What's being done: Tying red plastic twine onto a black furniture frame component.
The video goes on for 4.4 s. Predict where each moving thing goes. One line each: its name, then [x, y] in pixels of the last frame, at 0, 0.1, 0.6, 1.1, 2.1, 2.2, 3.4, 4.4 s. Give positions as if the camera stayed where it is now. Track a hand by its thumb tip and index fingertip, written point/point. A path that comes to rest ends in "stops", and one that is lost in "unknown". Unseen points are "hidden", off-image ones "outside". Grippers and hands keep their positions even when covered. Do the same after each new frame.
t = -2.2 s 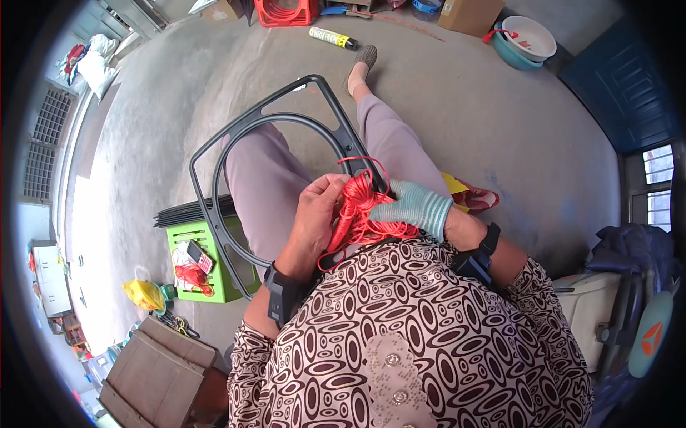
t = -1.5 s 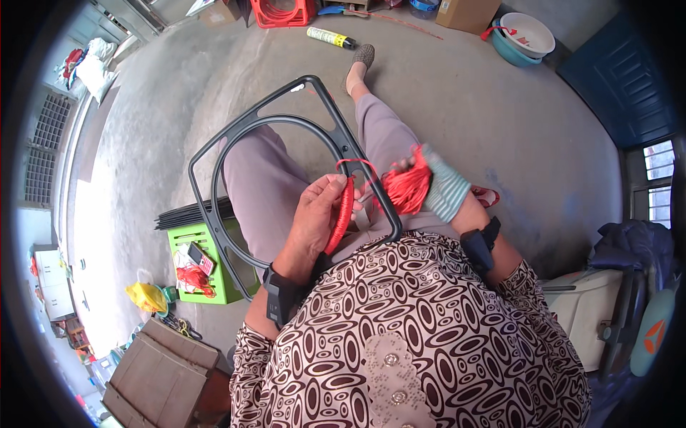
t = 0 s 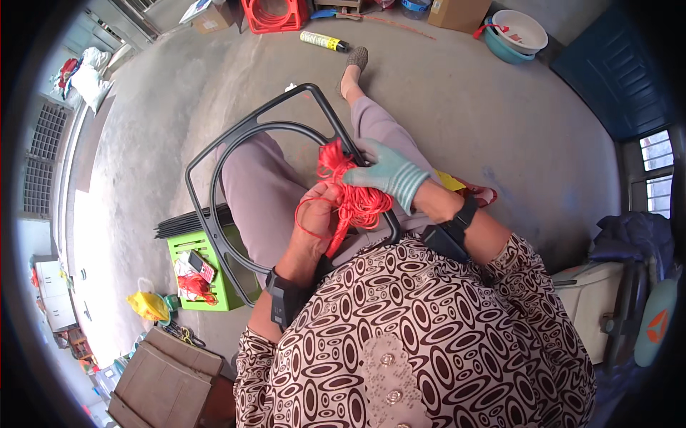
red twine bundle: [354, 190] [362, 207] [369, 225] [444, 165] [376, 120] [367, 120] [372, 217] [464, 149]
left hand: [336, 181]/[347, 178] [335, 180]/[347, 180] [341, 179]/[348, 185] [340, 181]/[354, 190] [346, 185]/[356, 192] [348, 186]/[360, 193] [347, 178]/[354, 184] [346, 176]/[356, 186]
right hand: [342, 177]/[337, 157] [361, 199]/[356, 181] [364, 212]/[374, 198] [471, 133]/[459, 140] [382, 117]/[386, 110] [366, 116]/[369, 110] [367, 218]/[363, 203] [477, 123]/[462, 122]

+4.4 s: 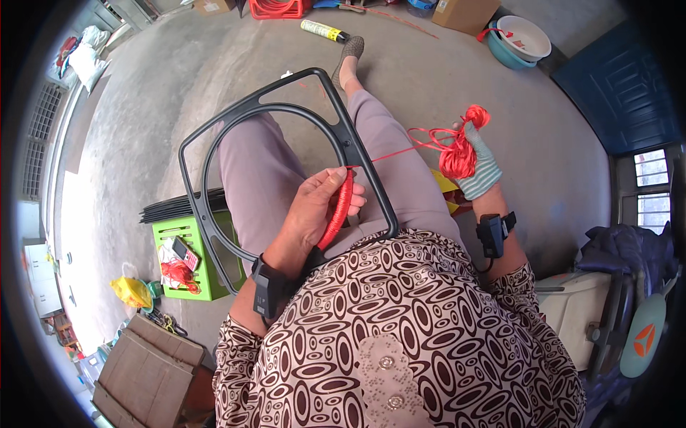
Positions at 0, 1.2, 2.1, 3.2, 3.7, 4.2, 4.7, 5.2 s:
black plastic frame with ring: [281, 179] [286, 170] [288, 170] [281, 178] [266, 172] [259, 189] [271, 206] [258, 205]
red twine bundle: [461, 148] [352, 113] [396, 86] [318, 179] [318, 179] [318, 179] [306, 206] [415, 171]
left hand: [340, 167]/[349, 178] [363, 172]/[375, 186] [325, 223]/[328, 233] [339, 203]/[346, 216] [326, 197]/[336, 213] [310, 212]/[320, 224] [317, 234]/[330, 247] [305, 209]/[315, 217]
right hand: [476, 123]/[461, 121] [373, 75]/[341, 105] [413, 44]/[395, 50] [347, 97]/[326, 89] [334, 57]/[317, 57] [320, 59]/[312, 66] [326, 224]/[318, 229] [425, 145]/[413, 150]

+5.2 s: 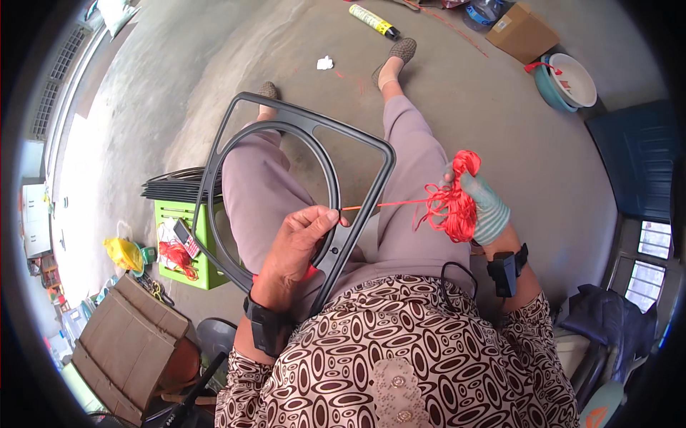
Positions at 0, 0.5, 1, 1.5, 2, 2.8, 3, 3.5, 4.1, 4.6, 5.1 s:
black plastic frame with ring: [285, 201] [297, 191] [293, 187] [300, 186] [276, 184] [309, 186] [304, 188] [298, 185] [300, 187] [292, 191] [294, 190]
red twine bundle: [456, 201] [473, 189] [490, 173] [470, 169] [484, 219] [370, 166] [353, 168] [357, 163] [364, 112] [549, 191] [536, 190]
left hand: [335, 214]/[343, 224] [357, 226]/[355, 215] [354, 221]/[351, 207] [342, 215]/[339, 207] [295, 180]/[297, 175] [356, 203]/[356, 217] [345, 177]/[346, 206] [358, 186]/[350, 214] [350, 200]/[365, 206] [329, 193]/[351, 199] [345, 196]/[348, 199]
right hand: [466, 173]/[452, 174] [512, 163]/[490, 161] [522, 150]/[502, 148] [497, 146]/[478, 146] [465, 217]/[466, 194] [368, 162]/[355, 149] [352, 166]/[335, 151] [406, 97]/[404, 100] [392, 94]/[363, 99] [567, 150]/[558, 159] [545, 157]/[531, 166]

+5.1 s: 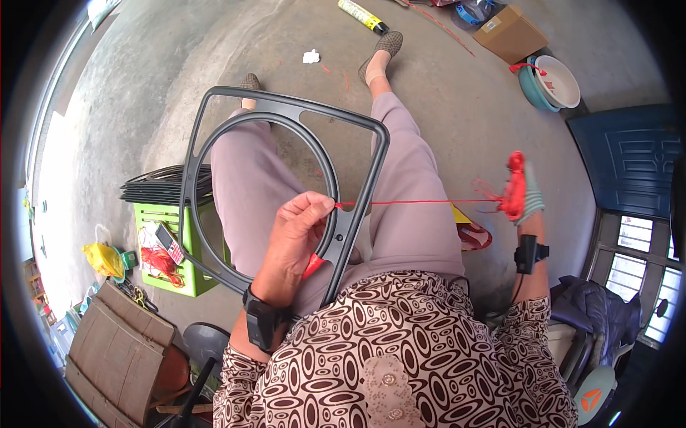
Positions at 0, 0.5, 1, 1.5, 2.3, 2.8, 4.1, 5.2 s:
black plastic frame with ring: [277, 196] [293, 192] [283, 191] [273, 198] [283, 190] [279, 191] [279, 191] [271, 195]
red twine bundle: [514, 189] [342, 186] [320, 163] [523, 168] [338, 187] [327, 174] [331, 180] [491, 154]
left hand: [327, 201]/[331, 204] [343, 199]/[338, 217] [327, 196]/[340, 208] [312, 196]/[331, 204] [343, 201]/[341, 210] [319, 194]/[336, 204] [331, 191]/[331, 210] [320, 196]/[337, 202]
right hand: [524, 158]/[510, 166] [339, 167]/[320, 148] [344, 133]/[334, 139] [541, 136]/[529, 143] [331, 172]/[310, 156] [340, 133]/[325, 142] [329, 168]/[312, 161] [501, 131]/[484, 127]

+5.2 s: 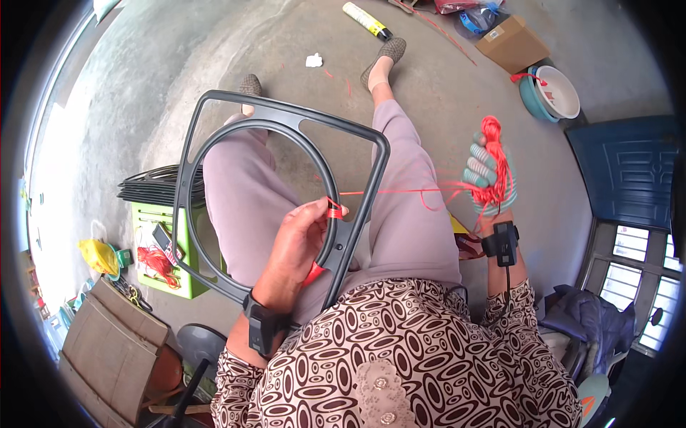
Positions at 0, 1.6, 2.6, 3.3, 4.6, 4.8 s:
red twine bundle: [492, 166] [434, 128] [334, 188] [444, 172] [335, 186] [337, 184]
left hand: [322, 203]/[339, 209] [329, 206]/[341, 205] [316, 192]/[327, 207] [324, 196]/[338, 204] [319, 191]/[330, 205] [312, 189]/[329, 203]
right hand: [503, 143]/[487, 139] [453, 113]/[434, 107] [332, 172]/[315, 181] [461, 140]/[436, 152] [331, 164]/[314, 186] [333, 155]/[308, 177]

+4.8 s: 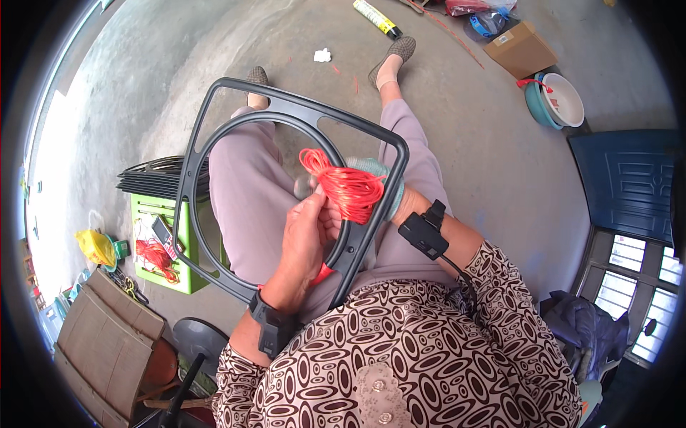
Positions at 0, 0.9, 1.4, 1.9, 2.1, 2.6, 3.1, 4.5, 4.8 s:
red twine bundle: [345, 185] [460, 178] [334, 191] [375, 120] [473, 148] [493, 185] [339, 178] [360, 171] [338, 184]
left hand: [320, 189]/[337, 204] [327, 198]/[331, 198] [334, 197]/[336, 207] [326, 200]/[343, 201] [325, 198]/[345, 200] [329, 191]/[335, 197] [335, 198]/[337, 207] [336, 200]/[337, 202] [326, 189]/[333, 203]
right hand: [342, 155]/[315, 176] [468, 150]/[451, 156] [332, 173]/[318, 167] [400, 103]/[384, 104] [481, 122]/[466, 121] [502, 156]/[481, 163] [344, 158]/[327, 156] [370, 173]/[354, 163] [330, 162]/[317, 164]

